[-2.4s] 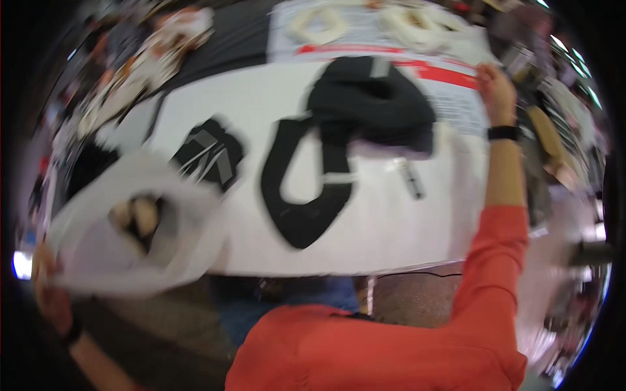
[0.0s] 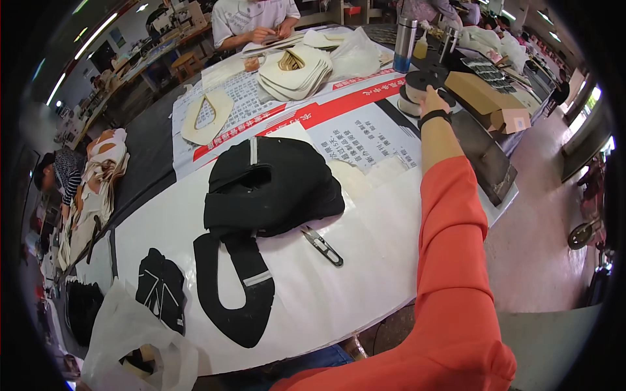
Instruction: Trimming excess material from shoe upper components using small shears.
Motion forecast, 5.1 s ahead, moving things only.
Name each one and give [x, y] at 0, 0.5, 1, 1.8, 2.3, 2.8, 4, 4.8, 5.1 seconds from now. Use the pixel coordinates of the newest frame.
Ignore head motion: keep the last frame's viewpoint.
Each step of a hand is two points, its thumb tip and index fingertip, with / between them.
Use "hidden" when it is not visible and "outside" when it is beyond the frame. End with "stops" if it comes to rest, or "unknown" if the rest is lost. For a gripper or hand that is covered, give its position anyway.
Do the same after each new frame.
translucent white plastic bag: hidden [137, 361] [129, 390] [106, 377] outside outside hidden hidden hidden
black spool of cream tape: hidden [130, 350] [143, 351] [104, 337] [65, 259] [136, 303] [217, 315] [401, 222] hidden
right hand: [418, 89]/[426, 93] [284, 91]/[271, 92] [130, 337]/[127, 334] [109, 352]/[107, 340] [53, 265]/[55, 259] [128, 306]/[129, 307] [206, 324]/[205, 315] [427, 229]/[446, 208] [433, 224]/[449, 205]

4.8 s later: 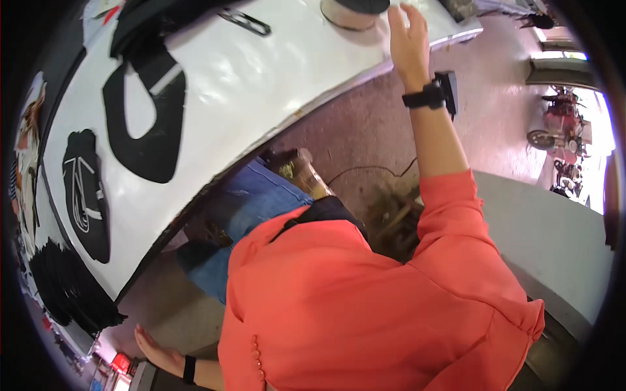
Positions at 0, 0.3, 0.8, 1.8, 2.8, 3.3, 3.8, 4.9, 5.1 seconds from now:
black spool of cream tape: [352, 10] hidden hidden [366, 18] [353, 12] [342, 3] [210, 100] [202, 129] [204, 129]
left hand: [139, 338]/[136, 328] [145, 360]/[143, 352] [115, 345]/[112, 336] [133, 214]/[110, 206] [121, 214]/[105, 202] [162, 184]/[119, 150] [203, 145]/[199, 103] [200, 146]/[187, 126] [209, 140]/[186, 123]
right hand: [385, 12]/[405, 6] [391, 8]/[409, 6] [391, 4]/[405, 3] [352, 30]/[407, 10] [337, 9]/outside outside [237, 48]/[184, 98] [228, 102]/[242, 70] [226, 108]/[239, 74]

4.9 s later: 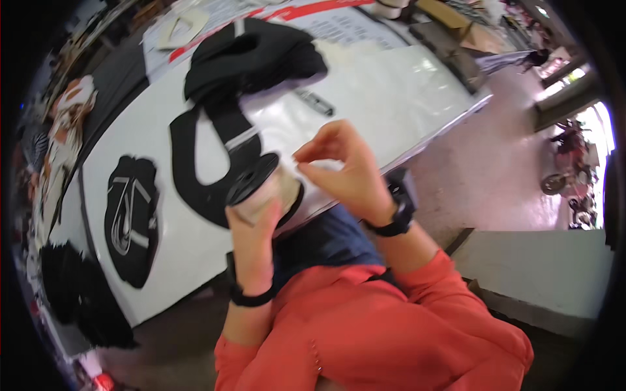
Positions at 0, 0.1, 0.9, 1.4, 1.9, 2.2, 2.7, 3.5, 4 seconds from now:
black spool of cream tape: [264, 191] [266, 191] [264, 195] [275, 203] [329, 250] [296, 232] [237, 205] [250, 186] [291, 213]
thin white tape strand: hidden hidden hidden [303, 161] [329, 159] [366, 123] [364, 115] [361, 207] hidden
left hand: [269, 205]/[251, 185] [278, 201]/[250, 182] [296, 208]/[246, 186] [284, 222]/[257, 185] [336, 282]/[311, 215] [306, 253]/[267, 197] [198, 206]/[218, 177] [212, 181]/[236, 160] [266, 206]/[269, 177]
right hand: [298, 170]/[312, 145] [299, 176]/[311, 148] [303, 179]/[305, 155] [317, 157]/[319, 135] [351, 110]/[357, 91] [413, 86]/[423, 73] [474, 87]/[474, 86] [509, 171]/[507, 172] [339, 234]/[293, 162]

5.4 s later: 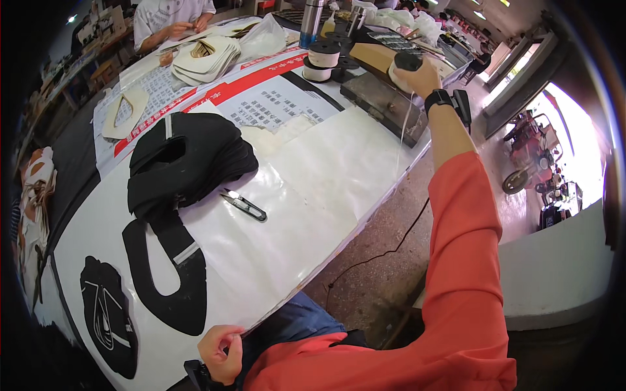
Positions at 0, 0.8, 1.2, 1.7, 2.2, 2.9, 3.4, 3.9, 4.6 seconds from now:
black spool of cream tape: [406, 71] [391, 102] stops
small black thread shears: [245, 205] [242, 208] [348, 178] [416, 185] [413, 209] [354, 297] [363, 278] [370, 262] [384, 234]
thin white tape strand: [404, 132] hidden hidden [375, 193] [400, 178] [369, 243] [338, 267] [333, 281] [337, 260]
left hand: [234, 336]/[238, 329] [237, 332]/[239, 329] [233, 331]/[236, 327] [227, 328]/[229, 322] [227, 325]/[230, 320] [240, 344]/[248, 338] [305, 318]/[307, 302] [324, 309]/[331, 305] [319, 304]/[332, 304]
right hand: [397, 68]/[420, 57] [246, 204]/[251, 190] [349, 169]/[340, 165] [399, 179]/[400, 178] [397, 202]/[395, 204] [342, 300]/[347, 301] [339, 281]/[336, 281] [346, 256]/[343, 253] [373, 225]/[370, 233]

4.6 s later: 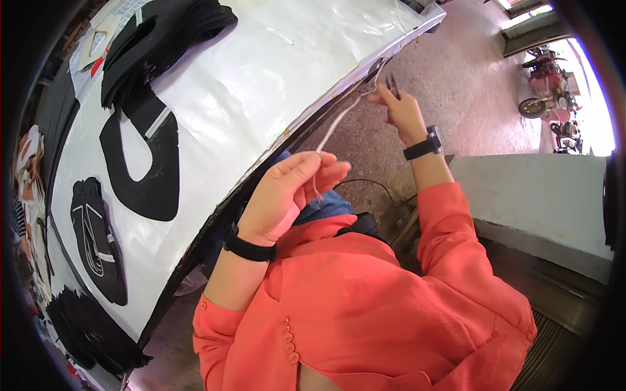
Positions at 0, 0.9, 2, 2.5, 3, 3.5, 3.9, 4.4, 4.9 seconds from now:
small black thread shears: [393, 89] [356, 152] [334, 97] [256, 105] [269, 30] [164, 139] [184, 140] [179, 181] [179, 159]
thin white tape strand: [337, 119] [319, 139] [231, 189] [171, 198] [177, 154] [205, 176] [193, 169] [188, 183] [176, 179]
left hand: [314, 161]/[332, 162] [305, 135]/[322, 130] [150, 309]/[154, 313] [118, 358]/[113, 356] [93, 342]/[94, 332] [187, 208]/[193, 201] [175, 197]/[185, 193] [166, 197]/[182, 202] [156, 204]/[168, 204]
right hand: [379, 86]/[377, 97] [332, 163]/[345, 157] [320, 100]/[315, 98] [258, 109]/[233, 107] [250, 46]/[227, 45] [157, 157]/[152, 156] [186, 165]/[190, 160] [186, 187]/[161, 176] [177, 180]/[169, 175]

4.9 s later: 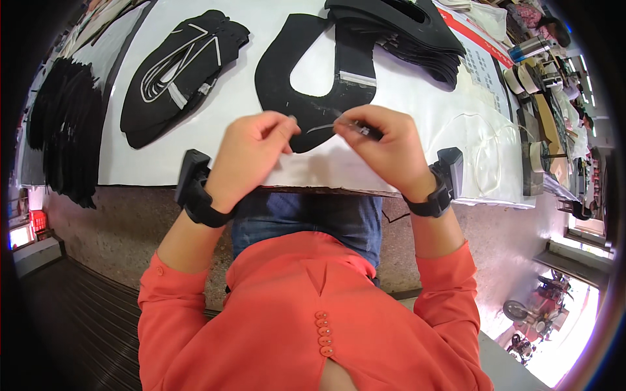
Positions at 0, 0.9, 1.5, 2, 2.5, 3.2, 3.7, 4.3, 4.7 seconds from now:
small black thread shears: [362, 128] [457, 42] [332, 93] [320, 120] [318, 120] [322, 96] [332, 107] [355, 179] [347, 180]
black U-shaped shoe upper: [313, 104] [373, 180] [376, 189] [376, 189] [376, 189] [377, 189] [376, 190] [390, 176] [391, 180]
thin white tape strand: [323, 127] [424, 41] [319, 118] [308, 149] [309, 149] [313, 133] [313, 118] [328, 133] [328, 134]
left hand: [291, 124]/[294, 133] [348, 227]/[354, 200] [296, 172]/[299, 142] [295, 180]/[289, 155] [297, 180]/[295, 153] [298, 175]/[305, 153] [303, 149]/[312, 138] [301, 146]/[311, 137] [300, 145]/[314, 130]
right hand: [339, 136]/[339, 125] [436, 49]/[432, 49] [333, 110]/[338, 109] [320, 136]/[327, 132] [319, 136]/[325, 132] [322, 112]/[328, 107] [333, 119]/[332, 102] [367, 182]/[350, 156] [369, 185]/[348, 158]

